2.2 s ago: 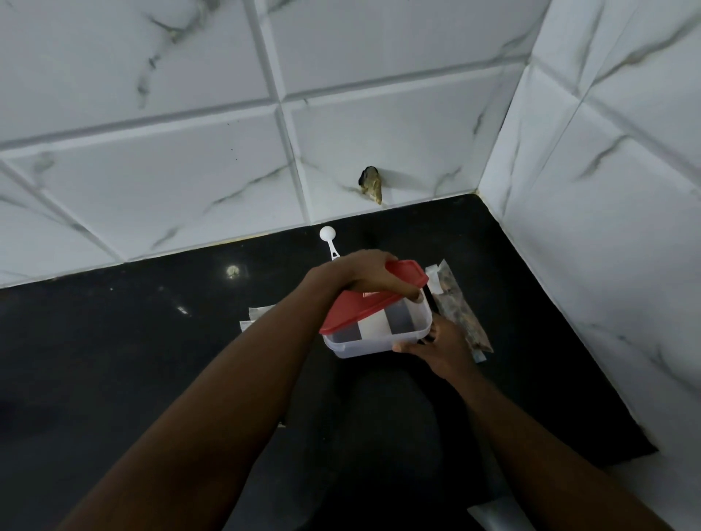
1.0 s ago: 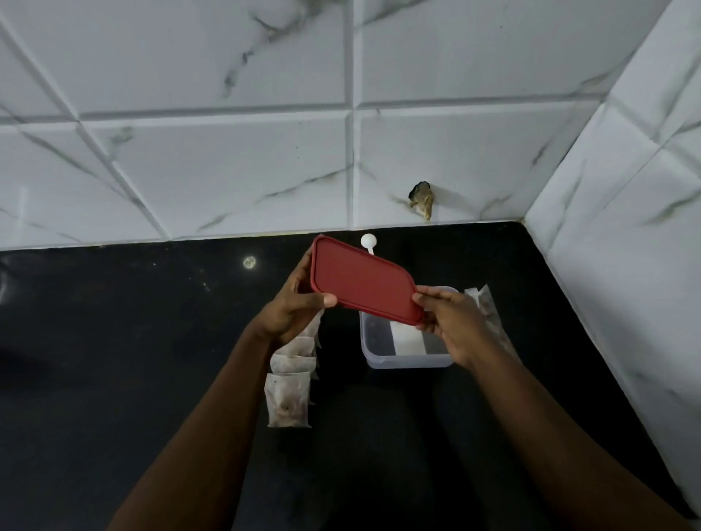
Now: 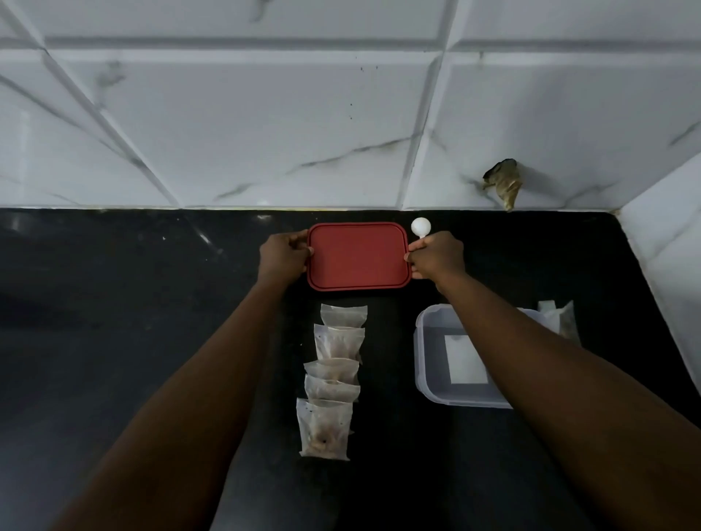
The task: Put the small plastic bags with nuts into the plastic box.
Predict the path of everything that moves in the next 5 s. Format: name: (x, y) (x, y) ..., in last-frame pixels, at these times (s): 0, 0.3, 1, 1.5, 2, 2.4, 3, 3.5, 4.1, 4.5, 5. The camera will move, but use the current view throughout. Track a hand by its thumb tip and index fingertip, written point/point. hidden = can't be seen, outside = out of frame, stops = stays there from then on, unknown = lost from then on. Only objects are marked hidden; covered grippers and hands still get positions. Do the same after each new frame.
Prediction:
long plastic bag of nuts: (563, 321) (563, 321) (563, 321) (563, 321) (563, 321) (563, 321) (563, 364) (555, 376) (582, 365) (598, 322) (482, 337)
left hand: (309, 250)/(307, 233) (311, 256)/(304, 240) (326, 333)/(328, 320) (312, 410)/(315, 389) (336, 414)/(335, 390) (445, 390)/(448, 367) (593, 363)/(597, 353) (554, 360)/(595, 334) (551, 349)/(577, 325) (567, 318)/(566, 303) (428, 339)/(441, 320)
right hand: (408, 259)/(409, 255) (406, 261)/(409, 258) (379, 328)/(371, 320) (360, 424)/(357, 411) (378, 417)/(378, 406) (516, 377)/(523, 357) (585, 393)/(585, 399) (579, 393)/(595, 403) (613, 389)/(627, 375) (672, 342)/(664, 323) (542, 340)/(537, 314)

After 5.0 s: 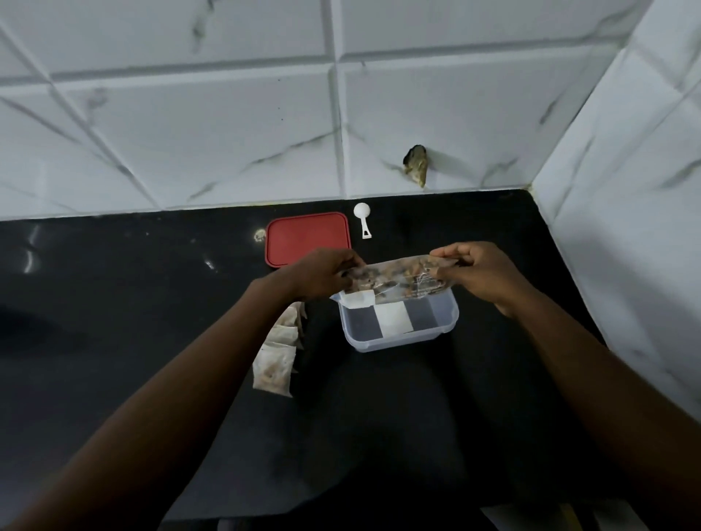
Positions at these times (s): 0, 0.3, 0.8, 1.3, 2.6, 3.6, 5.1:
small bag of nuts: (274, 370) (274, 370) (274, 370) (274, 370) (266, 372) (343, 288) (369, 308)
small bag of nuts: (283, 336) (283, 336) (283, 336) (283, 336) (283, 336) (283, 336) (272, 351)
left hand: (347, 282)/(360, 268) (361, 285)/(366, 274) (368, 283)/(374, 274) (362, 300)/(365, 290) (254, 348)/(269, 332) (334, 276)/(335, 274) (272, 327)/(275, 314)
right hand: (434, 273)/(431, 254) (426, 281)/(421, 261) (425, 288)/(421, 278) (419, 283)/(419, 275) (287, 350)/(290, 337) (365, 274)/(362, 273) (289, 328)/(289, 315)

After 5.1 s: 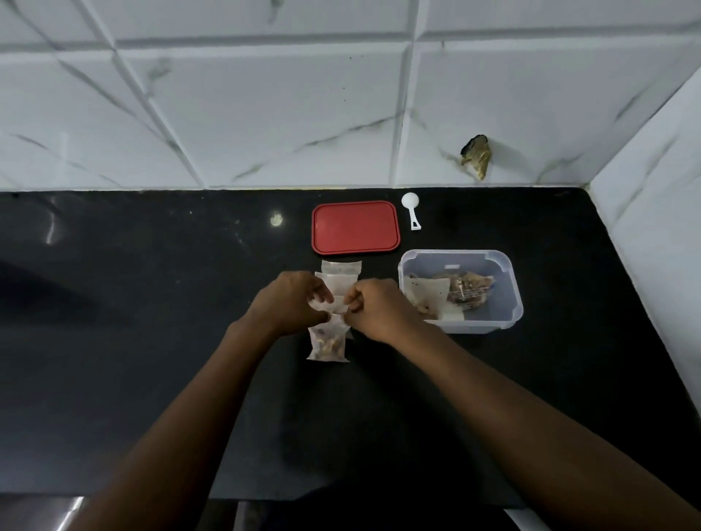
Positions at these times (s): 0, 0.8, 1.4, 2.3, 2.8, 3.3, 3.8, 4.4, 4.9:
small bag of nuts: (329, 339) (408, 277) (485, 303) (472, 295) stops
small bag of nuts: (333, 307) (333, 307) (333, 307) (333, 307) (331, 318) (398, 266) (438, 297) (432, 301) (429, 303)
left hand: (327, 315)/(331, 302) (399, 260)/(403, 256) (457, 291)/(461, 291) (354, 288)/(356, 280) (311, 307)/(320, 299) (378, 253)/(381, 247) (425, 285)/(428, 281) (416, 287)/(418, 283) (350, 269)/(353, 263)
right hand: (347, 318)/(345, 304) (424, 262)/(422, 262) (492, 294)/(485, 289) (380, 275)/(371, 271) (345, 309)/(339, 302) (411, 252)/(408, 248) (457, 290)/(455, 288) (442, 291)/(440, 290) (377, 262)/(372, 256)

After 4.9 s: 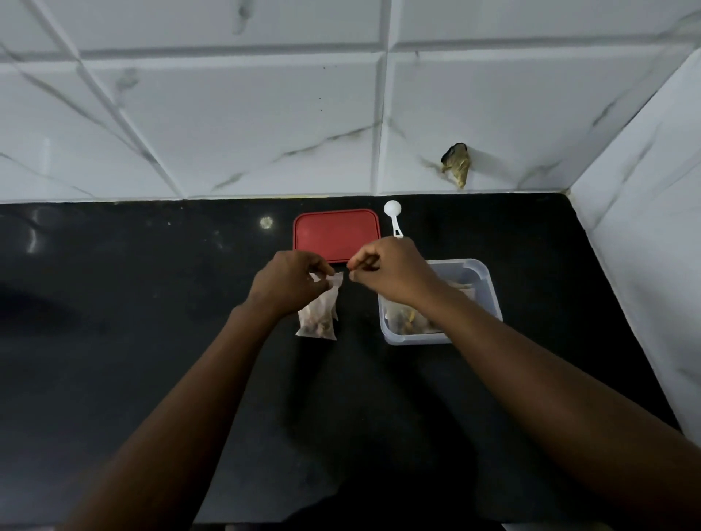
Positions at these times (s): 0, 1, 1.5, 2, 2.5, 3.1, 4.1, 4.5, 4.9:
small bag of nuts: (318, 315) (314, 304) (358, 268) (448, 299) (451, 313) (455, 319) stops
small bag of nuts: (334, 280) (334, 280) (334, 280) (334, 280) (334, 280) (334, 280) (323, 289) (359, 250) (428, 280)
left hand: (329, 282)/(332, 276) (304, 289)/(305, 290) (347, 253)/(349, 257) (432, 278)/(432, 277) (429, 307)/(435, 301) (369, 271)/(373, 268) (309, 277)/(313, 274) (350, 237)/(355, 235) (421, 260)/(425, 261)
right hand: (355, 275)/(351, 269) (334, 289)/(332, 289) (382, 253)/(378, 256) (469, 278)/(464, 280) (463, 301)/(459, 299) (405, 269)/(397, 264) (337, 272)/(337, 275) (378, 230)/(373, 234) (450, 258)/(444, 264)

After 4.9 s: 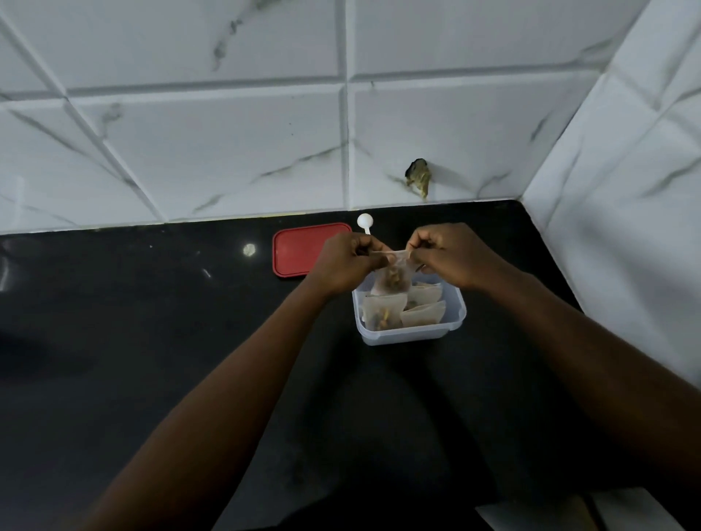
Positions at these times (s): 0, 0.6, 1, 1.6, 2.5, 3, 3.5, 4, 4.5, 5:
red plastic lid: (307, 249) (307, 249) (307, 249) (307, 249) (307, 249) (307, 249) (316, 244) (313, 247) (330, 226) (411, 246)
small bag of nuts: (392, 274) (404, 307) (404, 310) (408, 311) (401, 306) stops
left hand: (387, 259)/(390, 259) (392, 293)/(397, 293) (389, 297)/(392, 297) (393, 311)/(396, 304) (393, 307)/(394, 299) (363, 270)/(363, 264) (302, 248)/(288, 243) (291, 244)/(277, 247) (294, 226)/(286, 232) (349, 249)/(352, 250)
right hand: (413, 255)/(407, 261) (417, 287)/(412, 287) (416, 290)/(410, 289) (421, 303)/(417, 297) (399, 304)/(401, 287) (403, 264)/(397, 254) (350, 247)/(355, 238) (346, 249)/(353, 245) (368, 214)/(370, 210) (463, 234)/(462, 231)

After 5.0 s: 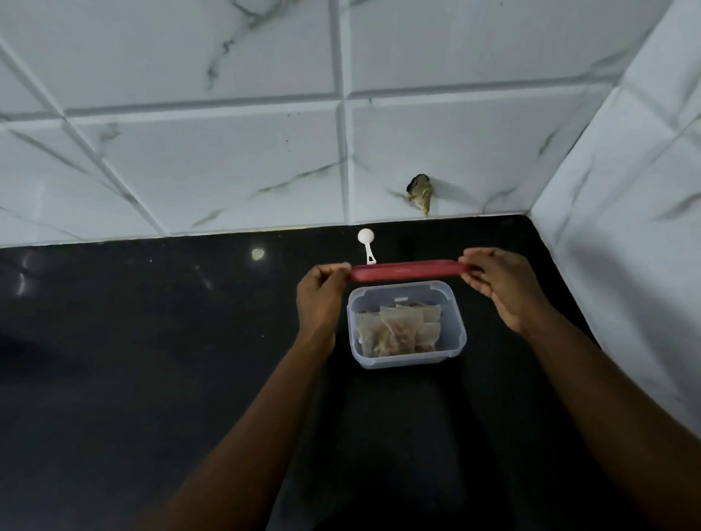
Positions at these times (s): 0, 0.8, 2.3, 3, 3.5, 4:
red plastic lid: (407, 269) (405, 318) (403, 320) (327, 278) (306, 237) (306, 228)
clear plastic box: (406, 324) (406, 324) (408, 362) (331, 317) (313, 274) (312, 265)
left hand: (344, 271)/(347, 272) (350, 339)/(357, 317) (366, 320)/(340, 295) (284, 279)/(272, 261) (267, 238)/(258, 224) (266, 228)/(258, 215)
right hand: (463, 257)/(462, 253) (459, 324)/(455, 291) (445, 303)/(451, 285) (366, 266)/(371, 250) (342, 228)/(350, 218) (341, 220)/(348, 211)

